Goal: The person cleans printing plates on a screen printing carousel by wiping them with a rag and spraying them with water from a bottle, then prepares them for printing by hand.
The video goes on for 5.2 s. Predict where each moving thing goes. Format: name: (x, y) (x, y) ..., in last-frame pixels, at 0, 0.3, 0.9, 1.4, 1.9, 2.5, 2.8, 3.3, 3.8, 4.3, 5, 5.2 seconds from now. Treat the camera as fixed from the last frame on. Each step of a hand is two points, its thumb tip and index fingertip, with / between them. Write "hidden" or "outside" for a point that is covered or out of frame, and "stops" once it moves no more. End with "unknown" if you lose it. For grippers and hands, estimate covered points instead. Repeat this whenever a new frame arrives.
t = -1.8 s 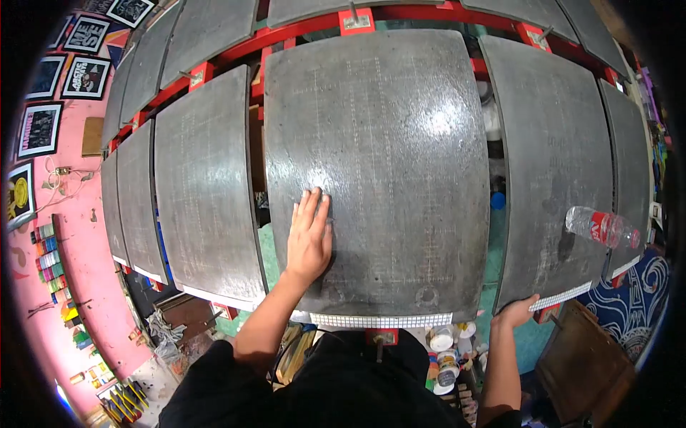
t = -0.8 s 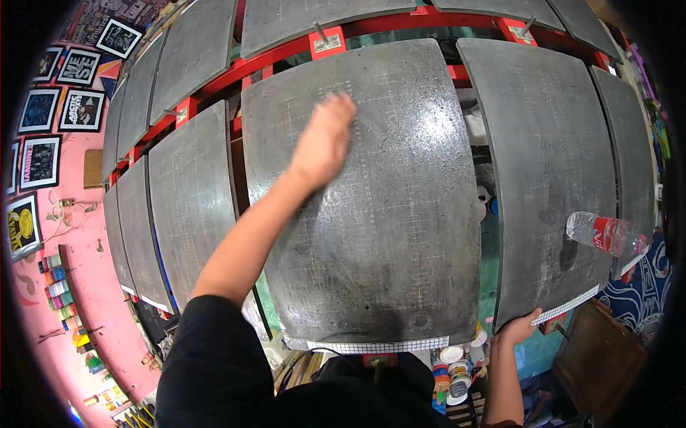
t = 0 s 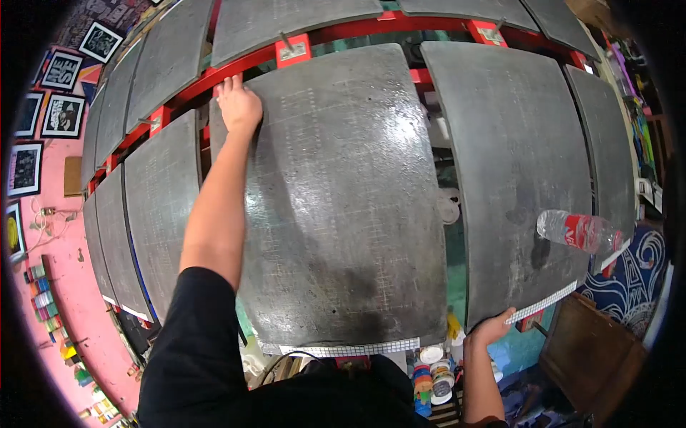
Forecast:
small gray rag: hidden hidden hidden hidden (350, 90) hidden hidden hidden hidden hidden hidden (464, 377)
left hand: (249, 86)/(243, 74) (417, 97)/(419, 75) (425, 123)/(434, 97) (434, 145)/(442, 124) (356, 104)/(359, 85) (252, 235)/(255, 212) (311, 329)/(325, 313) (268, 267)/(266, 245) (228, 141)/(218, 123) (358, 198)/(371, 173) (451, 362)/(471, 349) (463, 377)/(477, 362)
right hand: (516, 307)/(503, 311) (516, 308)/(502, 311) (515, 309)/(506, 309) (513, 308)/(505, 310) (514, 307)/(505, 311) (516, 304)/(505, 311) (515, 303)/(504, 311) (515, 302)/(503, 309) (515, 304)/(506, 310) (516, 305)/(505, 313) (518, 337)/(508, 324) (490, 380)/(481, 359)

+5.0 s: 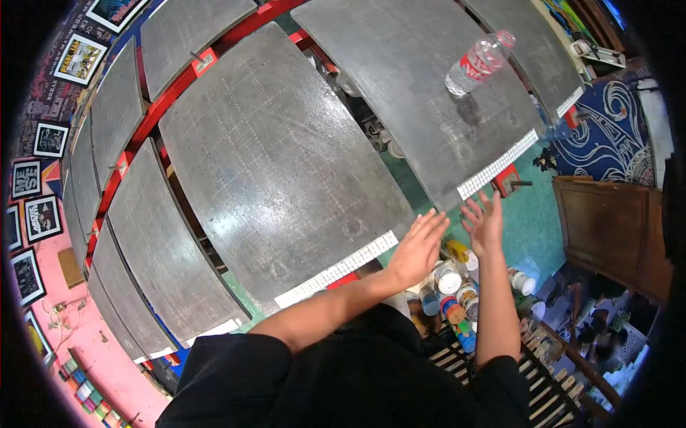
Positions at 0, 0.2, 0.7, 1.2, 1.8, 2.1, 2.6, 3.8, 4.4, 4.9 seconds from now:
small gray rag: hidden (458, 252) (482, 276) (501, 253) (508, 247) (491, 246) (442, 241) (499, 229) (507, 232) (497, 217)
left hand: (435, 241)/(445, 218) (456, 251)/(463, 232) (473, 261)/(487, 249) (490, 260)/(482, 249) (481, 248)/(478, 238) (461, 250)/(456, 243) (486, 246)/(478, 241) (455, 233)/(454, 233) (478, 224)/(476, 220) (469, 222)/(467, 220)
right hand: (495, 195)/(484, 194) (495, 252)/(476, 238) (475, 289)/(487, 262) (517, 257)/(520, 244) (533, 249)/(541, 226) (525, 235)/(529, 222) (517, 223)/(520, 211) (530, 232)/(533, 227) (537, 225)/(540, 220) (534, 224)/(539, 221)

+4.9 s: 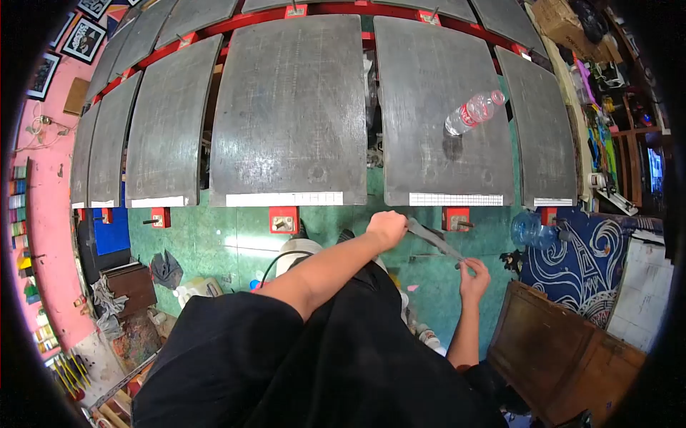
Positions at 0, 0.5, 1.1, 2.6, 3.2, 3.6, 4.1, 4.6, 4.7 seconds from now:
small gray rag: (433, 240) (437, 251) (432, 243) (305, 68) (276, 53) (259, 45) (241, 37) (237, 34) (228, 43)
left hand: (407, 227)/(407, 227) (408, 231)/(406, 228) (438, 251)/(438, 241) (211, 213)/(227, 200) (203, 218)/(222, 210) (203, 222)/(224, 215) (200, 214)/(219, 207) stops
right hand: (463, 266)/(469, 265) (463, 271)/(467, 271) (453, 260)/(450, 237) (302, 76)/(301, 64) (289, 87)/(284, 81) (248, 109)/(240, 102) (244, 44)/(243, 35) (241, 40)/(238, 33) (231, 52)/(227, 46)

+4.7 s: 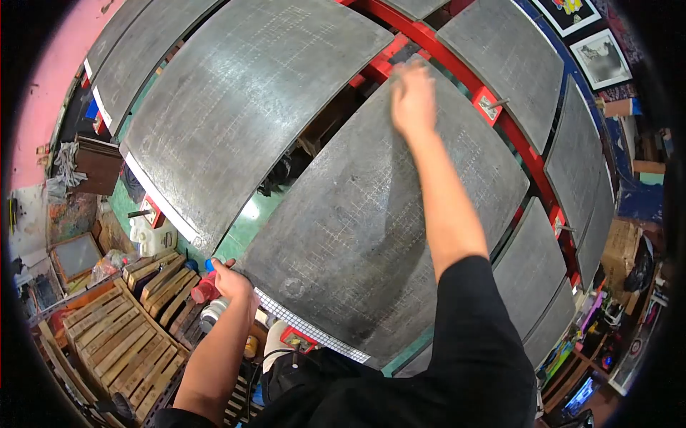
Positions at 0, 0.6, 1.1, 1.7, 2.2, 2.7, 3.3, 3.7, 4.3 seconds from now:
small gray rag: (400, 73) (429, 98) (450, 119) (477, 178) (445, 247) (380, 324) (332, 296) (491, 161) (496, 208)
left hand: (211, 259)/(234, 262) (212, 258)/(235, 261) (212, 257)/(234, 259) (209, 258)/(225, 265) stops
right hand: (394, 90)/(395, 73) (386, 121)/(387, 102) (440, 127)/(445, 110) (467, 187)/(478, 170) (442, 256)/(452, 234) (387, 323)/(386, 302) (346, 295)/(341, 274) (486, 165)/(498, 153) (493, 211)/(507, 199)

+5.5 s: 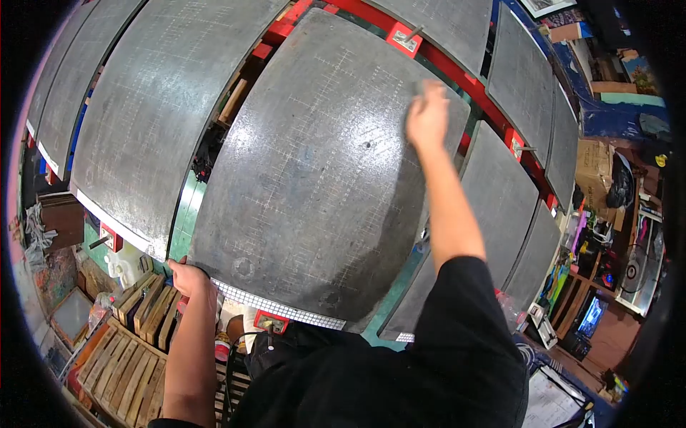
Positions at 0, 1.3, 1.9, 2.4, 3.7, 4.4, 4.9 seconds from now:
small gray rag: (419, 91) hidden (243, 141) hidden (287, 302) (347, 137) (292, 202)
right hand: (418, 105)/(426, 88) (232, 158)/(221, 134) (250, 155)/(240, 131) (213, 211)/(200, 184) (295, 299)/(268, 286) (346, 153)/(343, 128) (302, 210)/(285, 187)

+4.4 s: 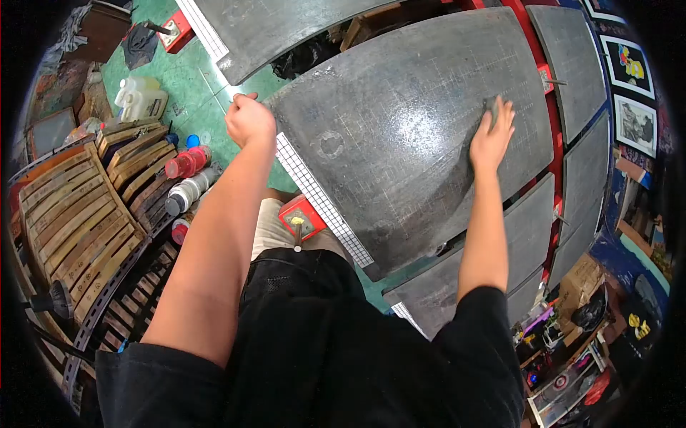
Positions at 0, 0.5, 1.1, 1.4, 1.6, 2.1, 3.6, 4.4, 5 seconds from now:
small gray rag: (490, 108) (426, 119) (443, 112) (408, 122) (381, 131) (311, 157) (277, 76) (431, 200) (384, 261)
right hand: (481, 118)/(490, 100) (427, 132)/(431, 103) (438, 129)/(445, 101) (359, 125)/(359, 91) (375, 122)/(369, 89) (321, 165)/(306, 135) (286, 95)/(288, 59) (422, 220)/(440, 199) (387, 266)/(382, 241)

